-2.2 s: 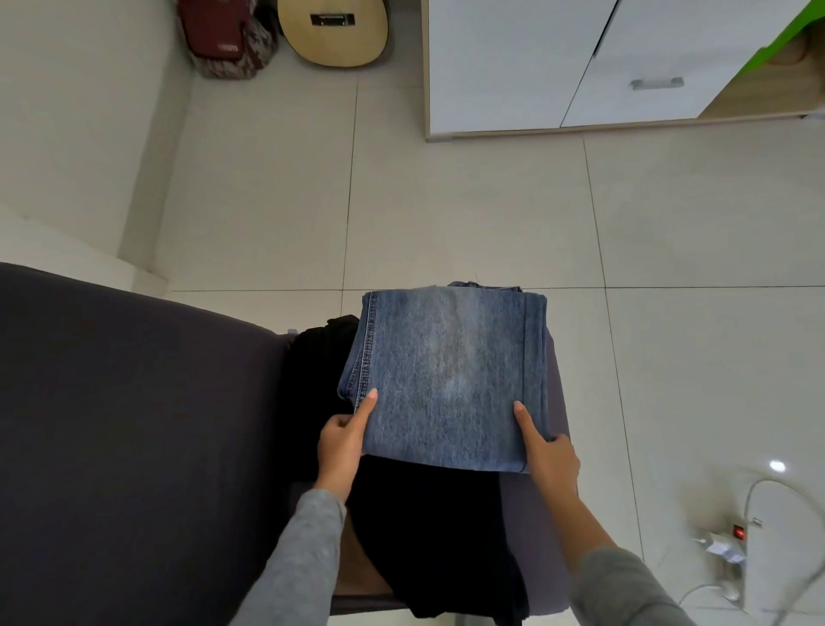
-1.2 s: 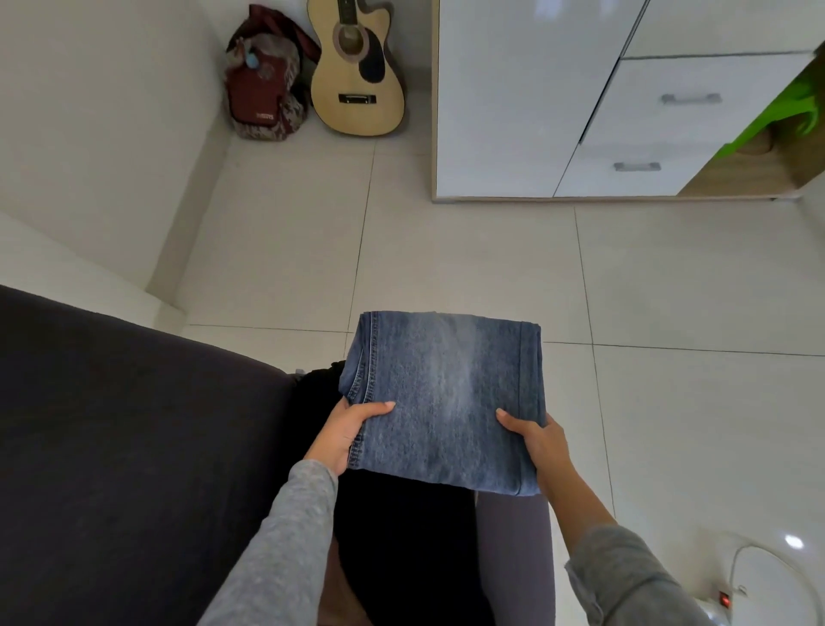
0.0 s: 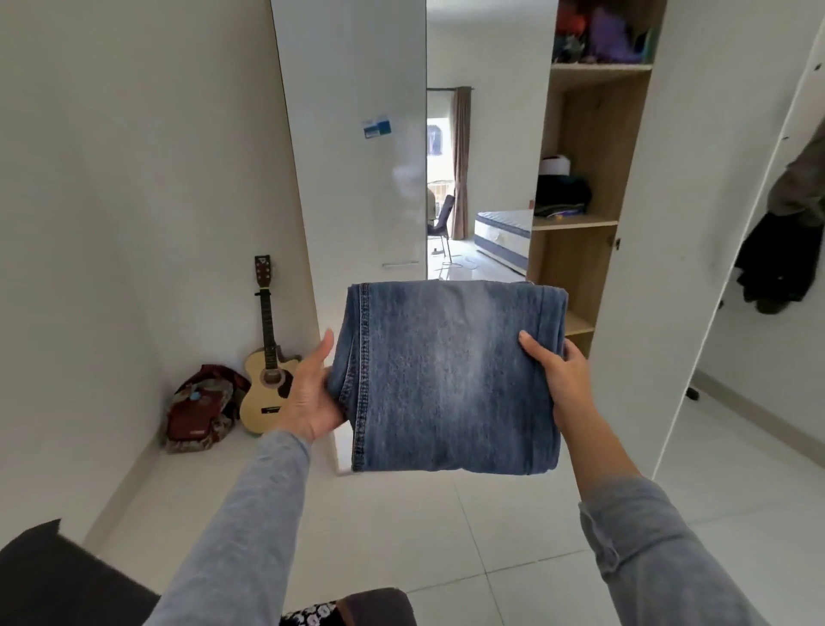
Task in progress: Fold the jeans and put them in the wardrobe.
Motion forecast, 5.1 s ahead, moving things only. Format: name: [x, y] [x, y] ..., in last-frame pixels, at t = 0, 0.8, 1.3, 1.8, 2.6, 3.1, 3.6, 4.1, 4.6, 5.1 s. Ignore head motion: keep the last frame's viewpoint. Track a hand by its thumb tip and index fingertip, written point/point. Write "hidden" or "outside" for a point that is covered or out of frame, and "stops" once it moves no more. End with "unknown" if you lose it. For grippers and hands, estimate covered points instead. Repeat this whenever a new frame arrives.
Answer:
folded blue jeans: [451, 377] [588, 301] [531, 256] [587, 252] [562, 279] [551, 295] [549, 304] [536, 300] [522, 298] [517, 296]
left hand: [355, 338]/[377, 348] [543, 283]/[535, 287] [505, 246]/[504, 249] [564, 250]/[562, 255] [536, 290]/[528, 296] [524, 306]/[514, 305] [542, 324]/[533, 324] [530, 311]/[519, 310] [517, 305]/[509, 301] [512, 302]/[505, 299]
right hand: [518, 333]/[533, 333] [625, 262]/[638, 258] [560, 240]/[570, 239] [611, 242]/[622, 242] [569, 286]/[572, 284] [556, 302]/[557, 296] [549, 325]/[546, 326] [537, 311]/[531, 309] [523, 305]/[520, 301] [520, 302]/[518, 301]

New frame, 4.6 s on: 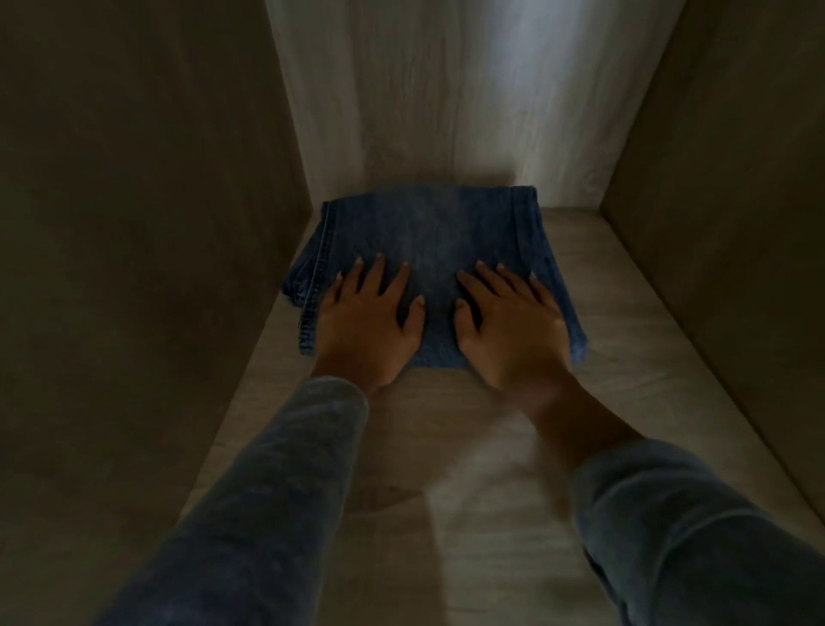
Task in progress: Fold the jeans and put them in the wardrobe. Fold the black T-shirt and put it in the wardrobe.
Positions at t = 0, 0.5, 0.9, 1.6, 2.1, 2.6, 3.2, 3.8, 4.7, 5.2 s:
folded blue jeans: [434, 271] [427, 248] [428, 255] [423, 274] [423, 274] [423, 274] hidden hidden hidden hidden
left hand: [420, 295]/[405, 255] [411, 269]/[400, 237] [406, 305]/[393, 262] outside/[336, 616] unknown
right hand: [459, 298]/[462, 265] [457, 272]/[462, 258] [462, 295]/[469, 267] outside unknown

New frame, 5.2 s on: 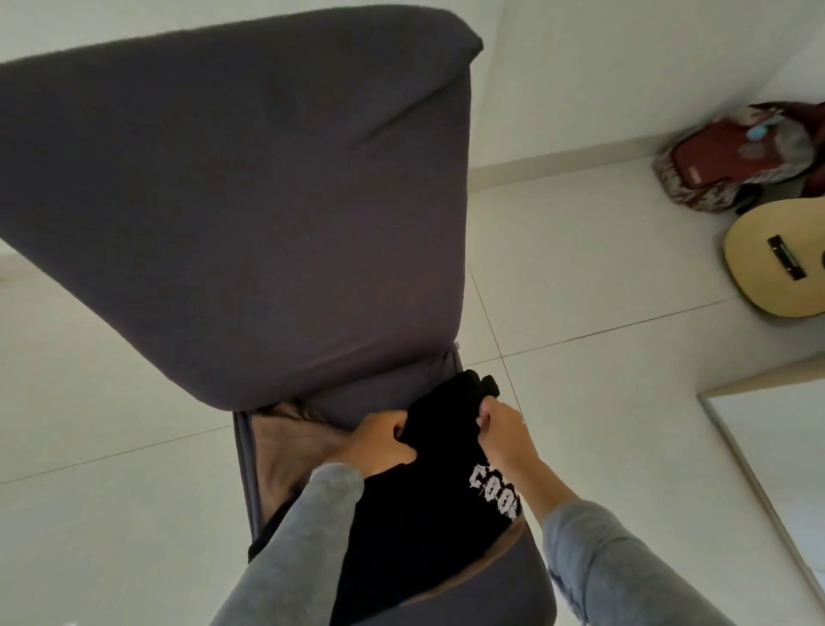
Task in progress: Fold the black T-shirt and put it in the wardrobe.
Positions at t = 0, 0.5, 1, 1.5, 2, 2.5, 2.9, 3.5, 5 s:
black T-shirt with cat print: [412, 510] [434, 565] outside hidden hidden hidden hidden hidden hidden
left hand: [409, 451]/[399, 437] [426, 549]/[435, 510] outside unknown
right hand: [489, 417]/[482, 422] [502, 484]/[494, 483] outside unknown

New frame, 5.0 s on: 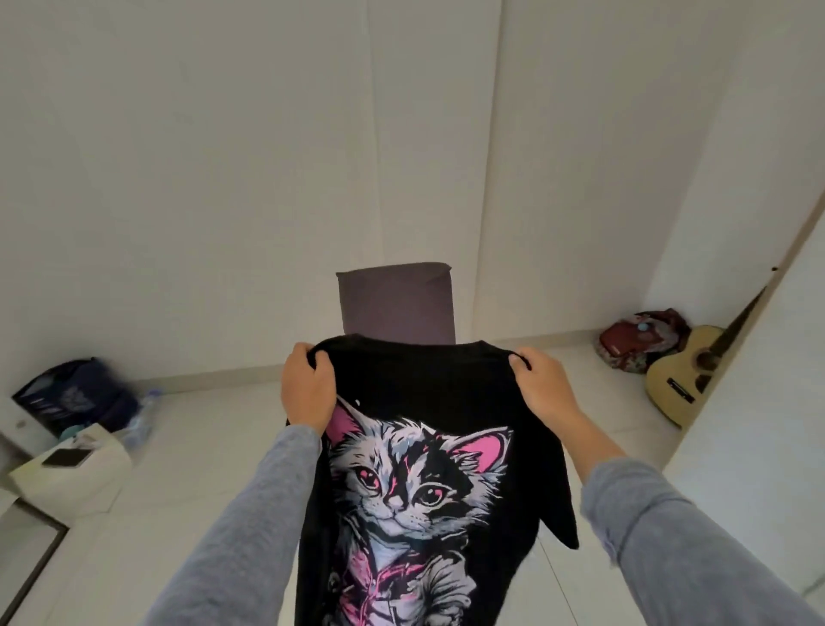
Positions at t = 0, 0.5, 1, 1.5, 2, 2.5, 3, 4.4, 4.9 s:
black T-shirt with cat print: [425, 488] [450, 449] [437, 422] [418, 412] [416, 433] [422, 454] [423, 459] [416, 440] [412, 443]
left hand: [317, 352]/[324, 357] [355, 392]/[355, 397] [353, 374]/[353, 379] [353, 378]/[353, 381] [363, 404]/[346, 402] [382, 463]/[379, 477] [362, 487]/[369, 499] [398, 422]/[395, 429] [371, 413]/[363, 411]
right hand: [514, 356]/[512, 373] [512, 368]/[517, 378] [478, 380]/[491, 386] [469, 365]/[465, 364] [450, 393]/[459, 386] [472, 462]/[481, 457] [495, 482]/[495, 484] [434, 419]/[433, 424] [441, 401]/[443, 402]

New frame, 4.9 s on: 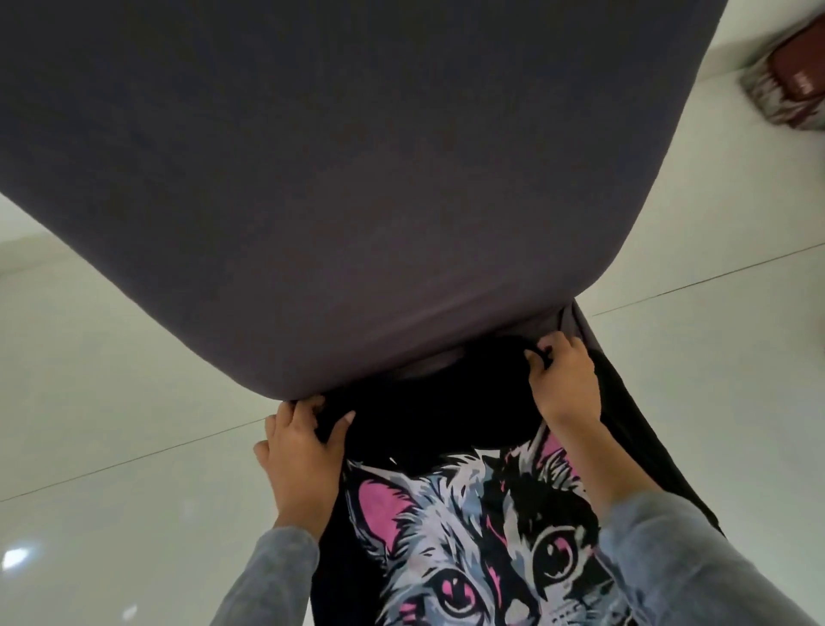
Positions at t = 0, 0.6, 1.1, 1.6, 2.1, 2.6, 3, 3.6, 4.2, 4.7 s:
black T-shirt with cat print: [483, 516] [495, 504] [505, 522] [478, 576] [478, 589] [476, 576] [478, 564] [480, 552] [457, 573] [449, 573]
left hand: [347, 413]/[325, 406] [411, 441]/[396, 404] [411, 435]/[386, 390] [366, 470]/[358, 423] [346, 491]/[313, 428] [347, 480]/[322, 445] [347, 481]/[330, 446] [338, 484]/[336, 445] [308, 485]/[321, 478] [287, 523]/[310, 519]
right hand: [536, 349]/[540, 344] [535, 403]/[539, 377] [559, 471]/[560, 432] outside/[586, 599] outside outside outside outside outside outside

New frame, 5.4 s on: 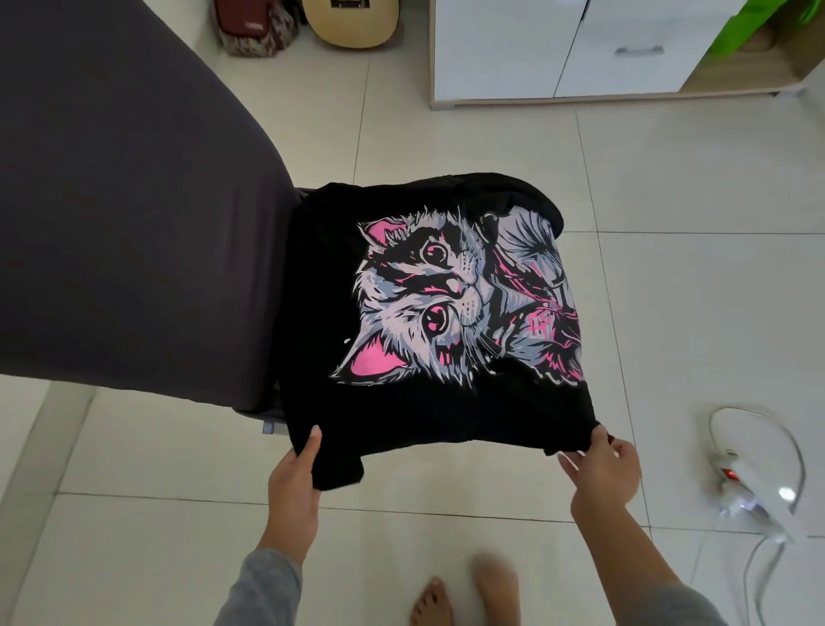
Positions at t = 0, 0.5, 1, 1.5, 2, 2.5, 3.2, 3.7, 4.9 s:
black T-shirt with cat print: [432, 323] [434, 325] [433, 325] [443, 303] [448, 239] [433, 259] [435, 246] [430, 264] [425, 255]
left hand: [318, 429]/[327, 426] [295, 431]/[308, 432] [292, 431]/[305, 430] [279, 362]/[280, 351] [294, 199]/[301, 203] [335, 327]/[338, 331] [303, 287]/[316, 289] [323, 329]/[315, 330] [338, 235]/[337, 247]
right hand: [602, 432]/[594, 438] [598, 434]/[600, 423] [609, 435]/[595, 425] [647, 377]/[661, 382] [619, 222]/[617, 222] [551, 319]/[547, 337] [568, 298]/[563, 306] [558, 318]/[565, 329] [551, 236]/[560, 250]

